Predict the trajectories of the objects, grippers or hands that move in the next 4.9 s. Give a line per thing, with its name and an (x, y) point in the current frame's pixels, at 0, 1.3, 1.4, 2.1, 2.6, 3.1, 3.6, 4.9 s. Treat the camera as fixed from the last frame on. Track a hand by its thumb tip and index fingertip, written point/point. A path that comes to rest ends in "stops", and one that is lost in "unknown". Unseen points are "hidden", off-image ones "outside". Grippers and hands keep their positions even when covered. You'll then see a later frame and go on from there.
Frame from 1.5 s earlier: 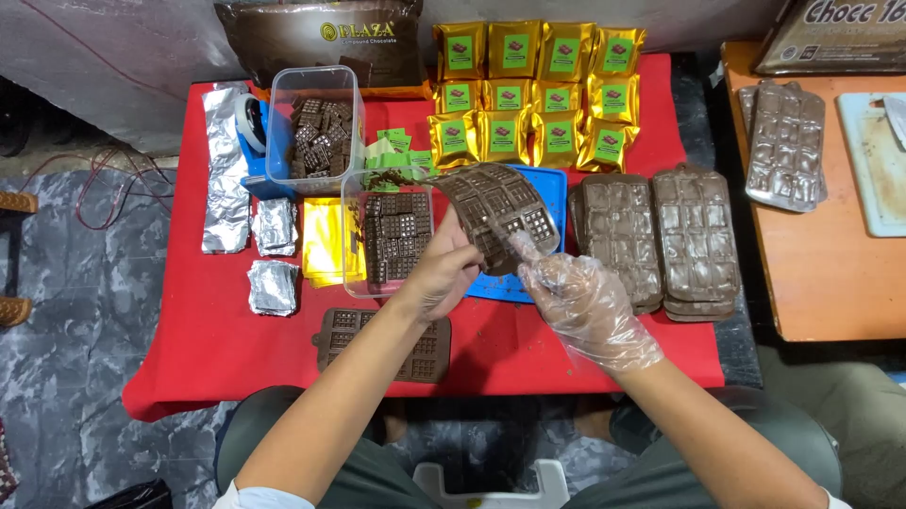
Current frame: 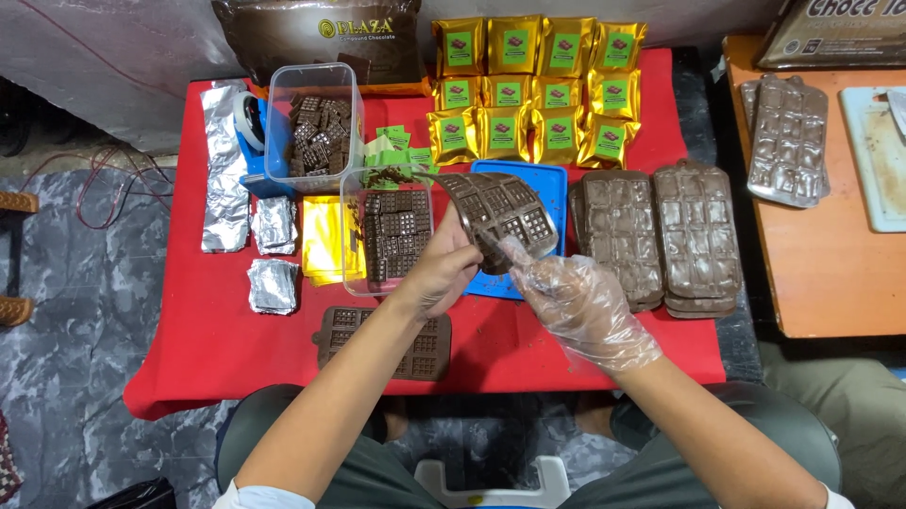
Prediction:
small thin metal scraping tool: (500, 245) (511, 237) (510, 237) (508, 235) (510, 236) (498, 241) (497, 248) (526, 238)
right hand: (512, 276)/(523, 282) (537, 254)/(532, 260) (521, 267)/(537, 268) (527, 270)/(536, 276) (531, 267)/(536, 271) (514, 273)/(525, 278) (510, 278)/(516, 279) (538, 268)/(525, 239)

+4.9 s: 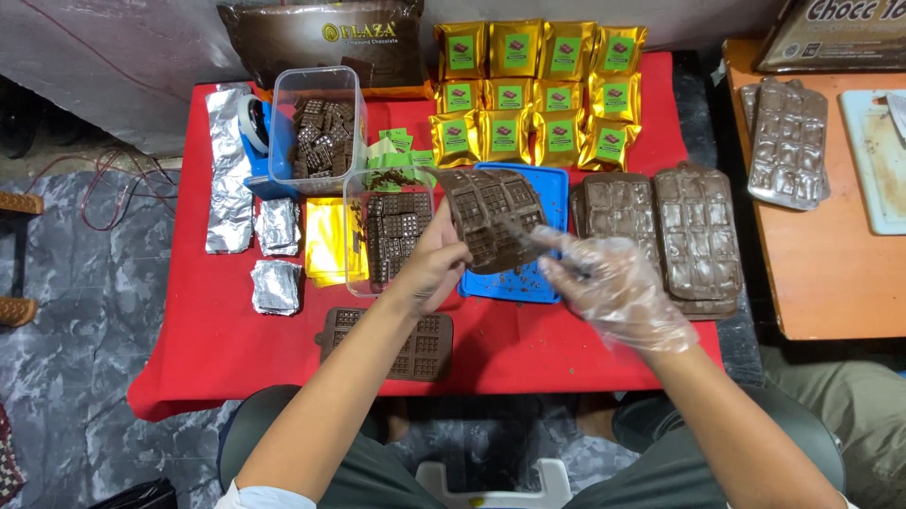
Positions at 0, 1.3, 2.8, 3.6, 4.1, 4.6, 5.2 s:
brown silicone chocolate mold: (491, 212) (486, 215) (492, 250) (490, 245) (487, 240) stops
small thin metal scraping tool: (527, 238) hidden (512, 247) (519, 237) (515, 251) (516, 254) (516, 241)
left hand: (473, 260)/(471, 181) (461, 230)/(458, 190) (494, 244)/(493, 232) (495, 240)/(492, 229) (488, 238)/(484, 226) stops
right hand: (538, 267)/(526, 239) (568, 235)/(549, 213) (551, 246)/(540, 234) (560, 254)/(540, 244) (546, 261)/(546, 252) (555, 269)/(541, 251) (559, 263)/(535, 244)

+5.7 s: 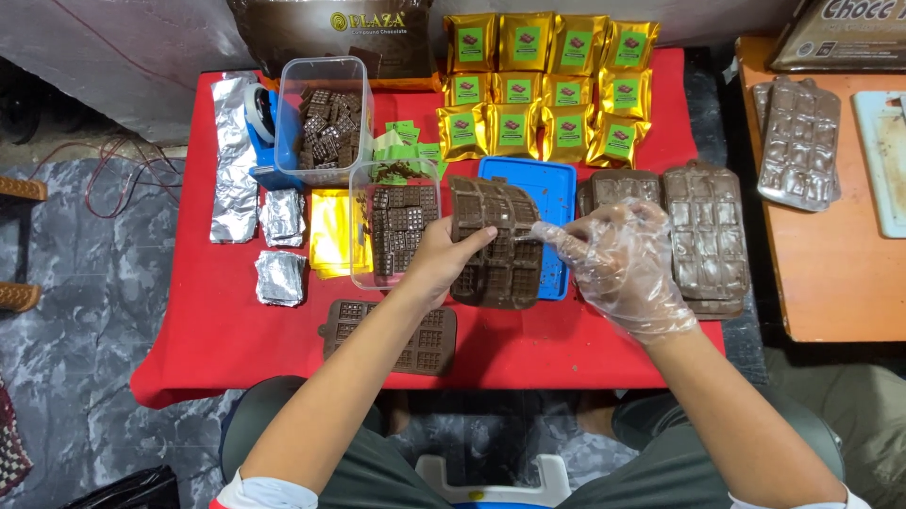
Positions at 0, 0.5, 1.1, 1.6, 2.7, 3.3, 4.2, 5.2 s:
brown silicone chocolate mold: (495, 235) (496, 235) (492, 235) (494, 233) (492, 215) (479, 225) (481, 236) (475, 229)
left hand: (499, 232)/(496, 222) (497, 235)/(494, 225) (494, 230)/(493, 221) (498, 230)/(494, 219) (496, 226)/(489, 209) (483, 222)/(475, 204) (480, 229)/(476, 215) (483, 231)/(477, 217)
right hand: (564, 248)/(543, 236) (558, 245)/(562, 239) (560, 256)/(551, 240) (568, 260)/(543, 242) (562, 239)/(551, 226) (521, 243)/(536, 243) (533, 230)/(531, 234) (530, 239)/(525, 235)

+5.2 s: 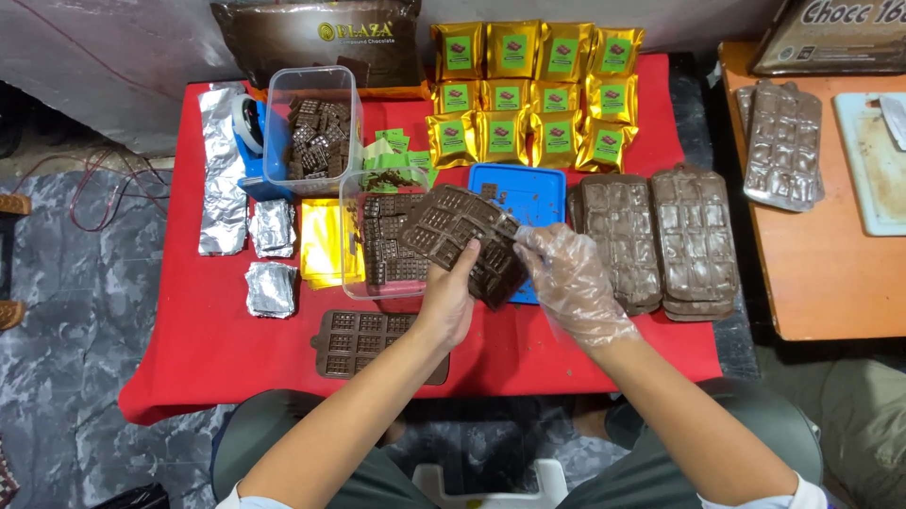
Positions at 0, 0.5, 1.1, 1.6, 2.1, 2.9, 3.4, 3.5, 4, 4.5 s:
brown silicone chocolate mold: (467, 238) (472, 245) (465, 237) (474, 244) (477, 255) (482, 267) (463, 231) (467, 240) (485, 215) (494, 213)
small thin metal scraping tool: (510, 238) (515, 225) (515, 228) (520, 241) (504, 266) (506, 254) (506, 262) (517, 241) (497, 239) (507, 232)
left hand: (475, 239)/(468, 225) (479, 242)/(471, 227) (480, 239)/(471, 224) (484, 235)/(467, 222) (484, 249)/(474, 237) (478, 245)/(474, 235) (472, 221)/(461, 214) (461, 208)/(451, 218) (468, 223)/(473, 210) (489, 257)/(486, 197)
right hand: (522, 247)/(517, 243) (529, 241)/(525, 235) (527, 242)/(525, 236) (545, 240)/(540, 241) (539, 280)/(534, 268) (550, 278)/(524, 256) (553, 271)/(527, 261) (547, 255)/(530, 250) (512, 253)/(506, 238) (514, 250)/(518, 237)

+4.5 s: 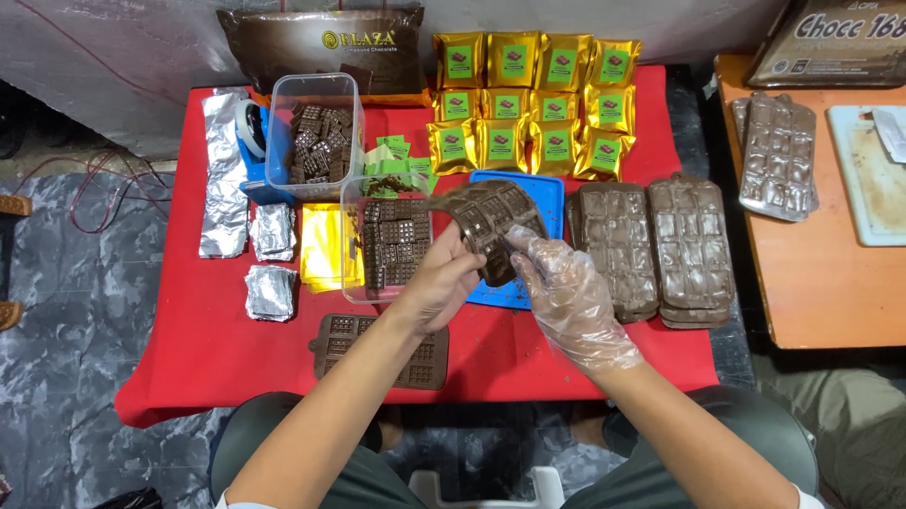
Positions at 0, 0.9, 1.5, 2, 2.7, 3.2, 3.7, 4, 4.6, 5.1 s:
small thin metal scraping tool: (505, 238) (490, 249) (490, 247) (489, 249) (481, 252) (501, 243) (498, 249) (494, 255) (493, 257) (504, 244)
right hand: (512, 255)/(516, 243) (505, 271)/(509, 265) (509, 267)/(510, 269) (500, 268)/(499, 264) (503, 274)/(504, 272) (506, 257)/(500, 255) (529, 253)/(523, 255) (529, 258)/(524, 269) (523, 257)/(525, 268) (522, 252)/(519, 252)

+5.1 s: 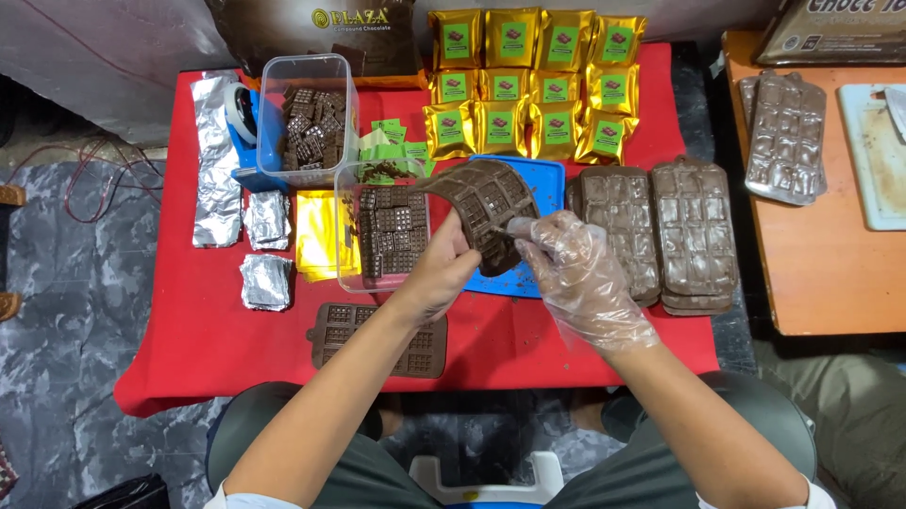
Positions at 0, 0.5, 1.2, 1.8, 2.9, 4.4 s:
brown silicone chocolate mold: (486, 202) (485, 205) (494, 215) (469, 197) (451, 191) (483, 213)
small thin metal scraping tool: (501, 230) (492, 237) (510, 229) (533, 218) (507, 224) (513, 219)
left hand: (479, 258)/(488, 185) (478, 261)/(483, 187) (475, 260)/(493, 194) (461, 251)/(456, 184) (462, 222)/(443, 185) (470, 243)/(474, 202)
right hand: (519, 239)/(517, 238) (512, 242)/(513, 246) (523, 230)/(521, 228) (552, 225)/(540, 216) (511, 229)/(509, 221) (537, 219)/(524, 202)

